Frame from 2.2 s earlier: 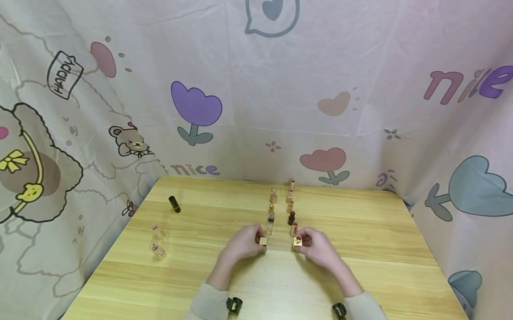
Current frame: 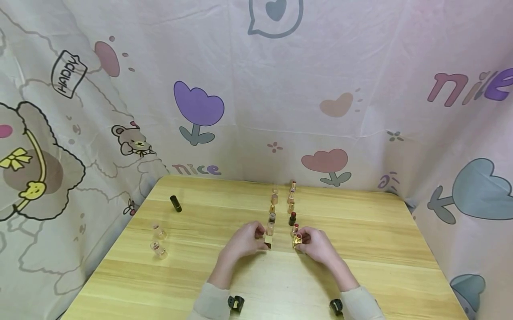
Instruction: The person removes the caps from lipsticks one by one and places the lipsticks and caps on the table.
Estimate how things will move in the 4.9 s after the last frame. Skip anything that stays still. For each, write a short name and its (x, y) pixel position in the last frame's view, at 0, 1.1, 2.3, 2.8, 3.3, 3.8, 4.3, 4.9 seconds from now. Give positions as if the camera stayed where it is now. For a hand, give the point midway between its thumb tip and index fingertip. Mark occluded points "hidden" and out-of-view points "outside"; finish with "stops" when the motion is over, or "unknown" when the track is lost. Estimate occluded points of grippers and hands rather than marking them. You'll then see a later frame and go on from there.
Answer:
black lipstick cap: (174, 200) (174, 200) (173, 200) (172, 201) (183, 201) (197, 201) (209, 204) (217, 206)
black and gold lipstick: (178, 209) (178, 209) hidden hidden (194, 206) (209, 205) (222, 206) (231, 208)
left hand: (261, 243) (192, 195) (166, 198) (165, 200) (174, 201) (187, 201) (199, 203) (208, 204)
right hand: (292, 246) (295, 239) (266, 207) (250, 205) (239, 204) (231, 202) (223, 203) (221, 211)

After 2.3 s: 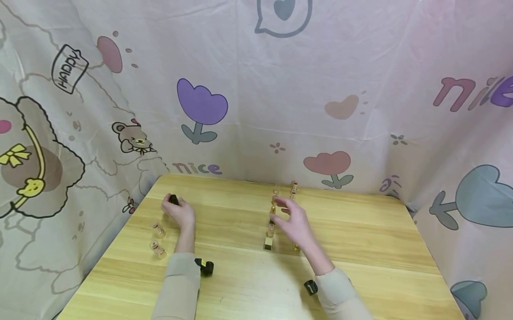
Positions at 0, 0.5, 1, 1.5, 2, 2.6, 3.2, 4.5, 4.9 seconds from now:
black lipstick cap: (173, 199) (172, 200) (183, 201) (198, 201) (210, 205) (218, 206) (220, 206) (212, 204) (200, 205)
black and gold lipstick: hidden hidden (194, 205) (210, 205) (223, 206) (232, 208) (234, 208) (232, 207) (244, 211)
left hand: (166, 197) (165, 199) (175, 200) (187, 201) (200, 203) (209, 204) (212, 204) (200, 201) (191, 202)
right hand: (268, 208) (252, 206) (241, 205) (232, 203) (224, 203) (222, 211) (224, 212) (229, 211) (239, 215)

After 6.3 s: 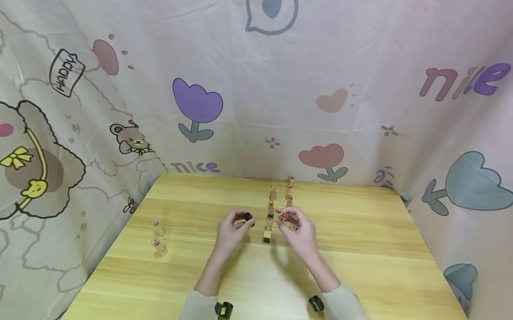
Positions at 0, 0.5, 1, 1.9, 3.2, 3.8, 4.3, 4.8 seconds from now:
black lipstick cap: (248, 218) (255, 230) (261, 239) (265, 247) stops
black and gold lipstick: (284, 216) (300, 229) (303, 241) (301, 247) stops
left hand: (247, 220) (255, 234) (260, 244) (263, 253) (260, 252) (235, 233) (181, 224) (143, 233)
right hand: (274, 219) (290, 233) (295, 247) (295, 258) stops

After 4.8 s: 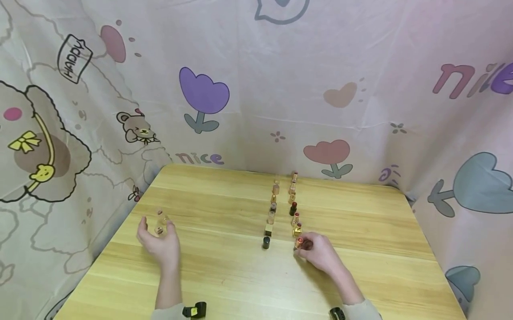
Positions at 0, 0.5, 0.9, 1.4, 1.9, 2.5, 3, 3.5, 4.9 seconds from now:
clear lipstick cap: (159, 232) (160, 232) (158, 234) (164, 231) (182, 223) (210, 215) (228, 213) (234, 212) (220, 203)
rose-gold lipstick: (163, 236) (166, 235) (169, 235) (171, 234) (193, 224) (221, 215) (237, 213) (243, 212) (267, 197)
left hand: (147, 222) (150, 230) (154, 229) (156, 225) (176, 216) (204, 207) (220, 203) (224, 203) (213, 196)
right hand: (292, 251) (294, 240) (289, 228) (278, 215) (263, 205) (248, 207) (238, 208) (233, 214) (265, 203)

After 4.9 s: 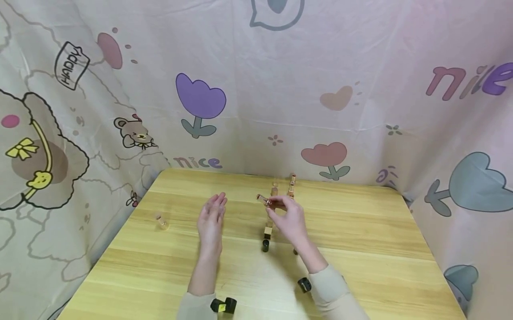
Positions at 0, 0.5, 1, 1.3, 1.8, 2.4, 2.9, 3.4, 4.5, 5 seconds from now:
clear lipstick cap: (218, 206) (246, 191) (275, 180) (289, 178) (307, 187) hidden hidden hidden (306, 203) (306, 203)
rose-gold lipstick: (265, 200) (298, 191) (323, 195) (328, 198) (325, 203) stops
left hand: (211, 199) (249, 185) (279, 177) (292, 178) (308, 190) (305, 200) (304, 200) (303, 200) (294, 176) (243, 169)
right hand: (263, 206) (294, 194) (317, 196) (321, 200) (318, 206) stops

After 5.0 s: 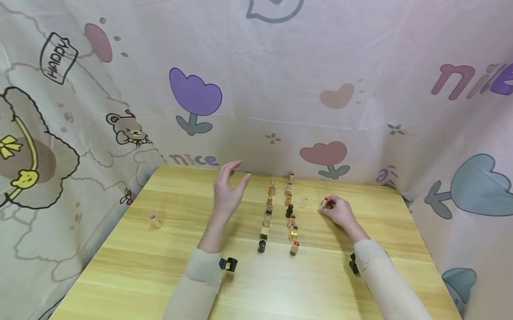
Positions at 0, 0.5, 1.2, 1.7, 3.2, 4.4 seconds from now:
pale pink lipstick with clear cap: (155, 220) (155, 220) (151, 220) (148, 219) (185, 209) (233, 198)
left hand: (240, 168) (175, 183) (132, 211) (141, 212) (164, 203) (216, 190)
right hand: (319, 208) (319, 208) (319, 208) (318, 207) (309, 186) (259, 193)

